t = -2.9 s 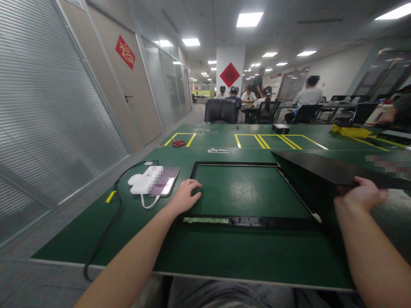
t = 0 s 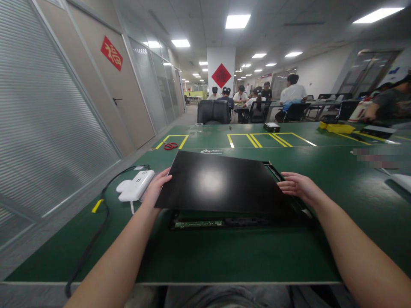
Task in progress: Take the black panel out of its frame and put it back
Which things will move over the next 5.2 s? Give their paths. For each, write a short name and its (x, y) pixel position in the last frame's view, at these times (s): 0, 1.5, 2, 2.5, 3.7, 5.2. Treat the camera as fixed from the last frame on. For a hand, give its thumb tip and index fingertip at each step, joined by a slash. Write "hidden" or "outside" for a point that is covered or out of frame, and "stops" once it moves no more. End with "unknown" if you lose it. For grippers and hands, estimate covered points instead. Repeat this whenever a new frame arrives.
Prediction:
black flat panel: (222, 182) (231, 188) (234, 189) (233, 190) (234, 187) (232, 186)
left hand: (173, 176)/(175, 167) (189, 190)/(190, 185) (190, 193)/(190, 185) (180, 192)/(182, 183) (183, 186)/(182, 180) (187, 186)/(189, 176)

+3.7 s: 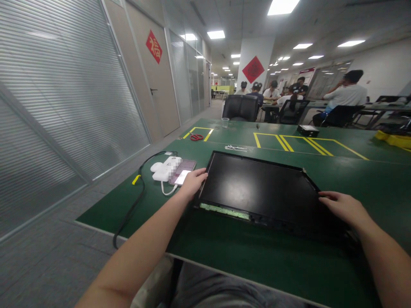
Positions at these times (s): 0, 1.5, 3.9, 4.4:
left hand: (209, 176)/(209, 170) (214, 177)/(216, 168) (219, 175)/(222, 176) (221, 177)/(223, 179)

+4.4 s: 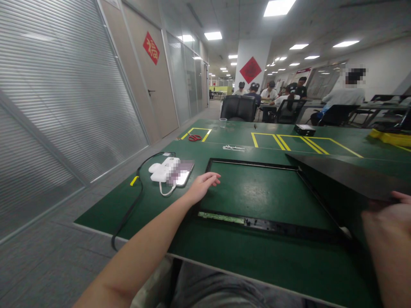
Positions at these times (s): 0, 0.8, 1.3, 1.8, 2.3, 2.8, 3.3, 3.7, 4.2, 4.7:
black flat panel: hidden (354, 176) (348, 174) (308, 175) (270, 176) (244, 176) (248, 177) (251, 181) (257, 184) (259, 186)
left hand: (218, 177)/(221, 178) (221, 183)/(222, 182) (221, 184)/(223, 183) (213, 171)/(216, 171) (205, 168)/(213, 163) (197, 164)/(203, 152) (204, 169)/(206, 158) (206, 176)/(205, 165) (213, 182)/(213, 172) (214, 185)/(214, 174)

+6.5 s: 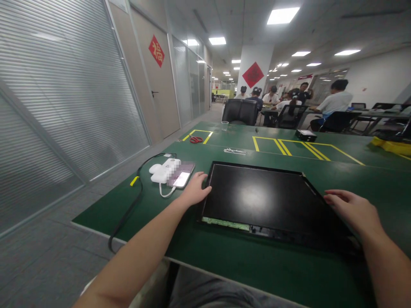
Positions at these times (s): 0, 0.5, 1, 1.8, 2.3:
left hand: (211, 188)/(210, 178) (207, 188)/(211, 185) (211, 178)/(209, 171) (214, 173)/(209, 171) (214, 174)/(215, 170)

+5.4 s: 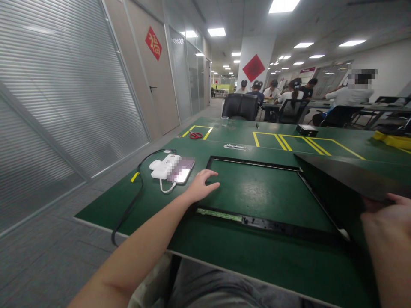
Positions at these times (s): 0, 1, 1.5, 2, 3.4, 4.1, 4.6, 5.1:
black flat panel: hidden hidden (333, 171) (310, 170) (244, 179) (255, 183) (258, 185) (260, 185)
left hand: (219, 184)/(219, 177) (218, 184)/(219, 177) (217, 182)/(219, 175) (214, 172)/(214, 169) (196, 170)/(198, 157) (207, 177)/(207, 166) (209, 179)/(209, 169) (213, 175)/(209, 169)

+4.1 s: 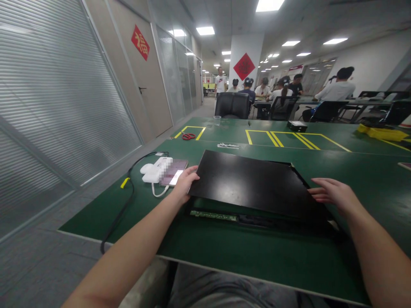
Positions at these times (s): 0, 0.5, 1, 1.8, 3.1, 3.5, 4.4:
left hand: (199, 178)/(199, 167) (201, 180)/(201, 170) (205, 175)/(201, 170) (205, 185)/(202, 174) (205, 186)/(204, 176) (204, 185)/(205, 179) (198, 182)/(197, 178)

